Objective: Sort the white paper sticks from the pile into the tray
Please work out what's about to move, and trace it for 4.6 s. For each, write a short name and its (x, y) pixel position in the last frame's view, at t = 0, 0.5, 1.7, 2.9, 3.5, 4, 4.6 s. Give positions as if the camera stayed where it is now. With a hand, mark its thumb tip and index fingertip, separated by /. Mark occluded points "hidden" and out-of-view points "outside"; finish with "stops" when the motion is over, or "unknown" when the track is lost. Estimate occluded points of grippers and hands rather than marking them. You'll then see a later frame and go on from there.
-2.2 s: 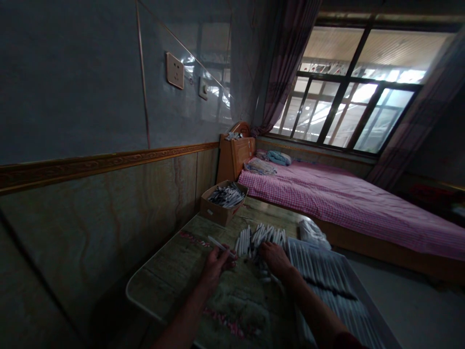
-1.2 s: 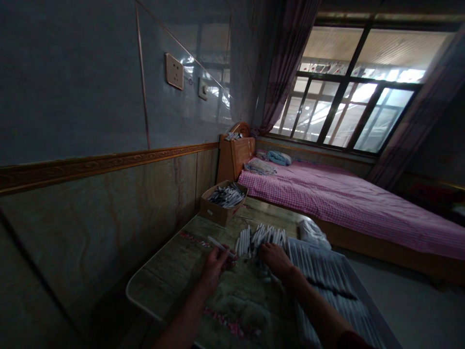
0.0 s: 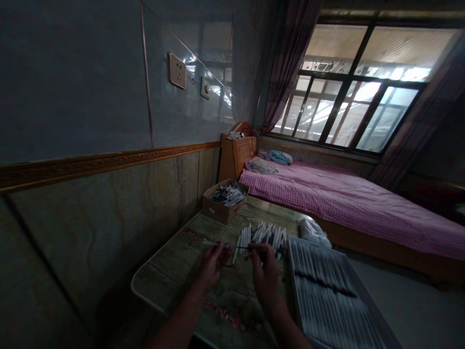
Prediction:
white pen barrel: (217, 245) (216, 245) (214, 243) (227, 252) stops
left hand: (225, 243)/(222, 245) (225, 243)/(223, 245) (220, 244)/(220, 243) (237, 256)/(233, 252) (240, 258)/(236, 254) (241, 259)/(237, 255) (245, 262)/(239, 259)
right hand: (255, 251)/(253, 248) (250, 254)/(248, 251) (264, 270)/(258, 264) (252, 264)/(250, 263) (249, 265)/(246, 261) (248, 265)/(246, 263) (251, 265)/(245, 273)

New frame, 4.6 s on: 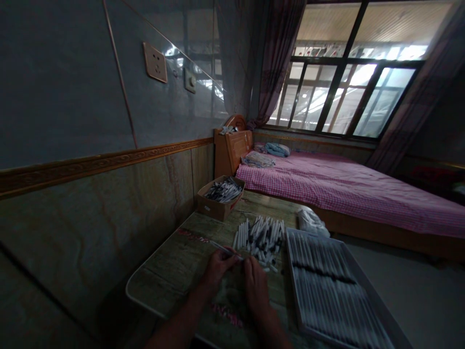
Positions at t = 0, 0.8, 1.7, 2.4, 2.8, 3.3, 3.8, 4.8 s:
white pen barrel: (225, 249) (226, 251) (228, 253) (250, 244) (270, 253) (272, 248) (236, 251) (235, 255)
left hand: (241, 258)/(235, 255) (241, 260)/(236, 257) (242, 262)/(237, 259) (247, 265)/(244, 260) (257, 263)/(265, 262) (254, 262)/(261, 261) (221, 241)/(217, 239) (222, 242)/(218, 241)
right hand: (248, 261)/(242, 268) (246, 261)/(243, 271) (247, 262)/(241, 273) (263, 260)/(259, 272) (282, 256)/(276, 265) (279, 256)/(272, 260) (252, 265)/(250, 274) (249, 267)/(247, 276)

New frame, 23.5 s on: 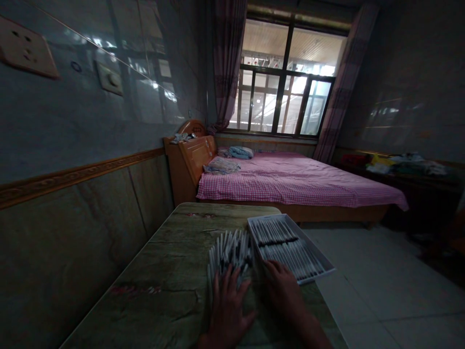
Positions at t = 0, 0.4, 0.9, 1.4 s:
left hand: (248, 309)/(249, 282) (238, 296)/(242, 273) (230, 281)/(235, 273) (213, 267)/(218, 262)
right hand: (270, 278)/(260, 261) (263, 286)/(257, 266) (254, 293)/(242, 278) (245, 293)/(236, 287)

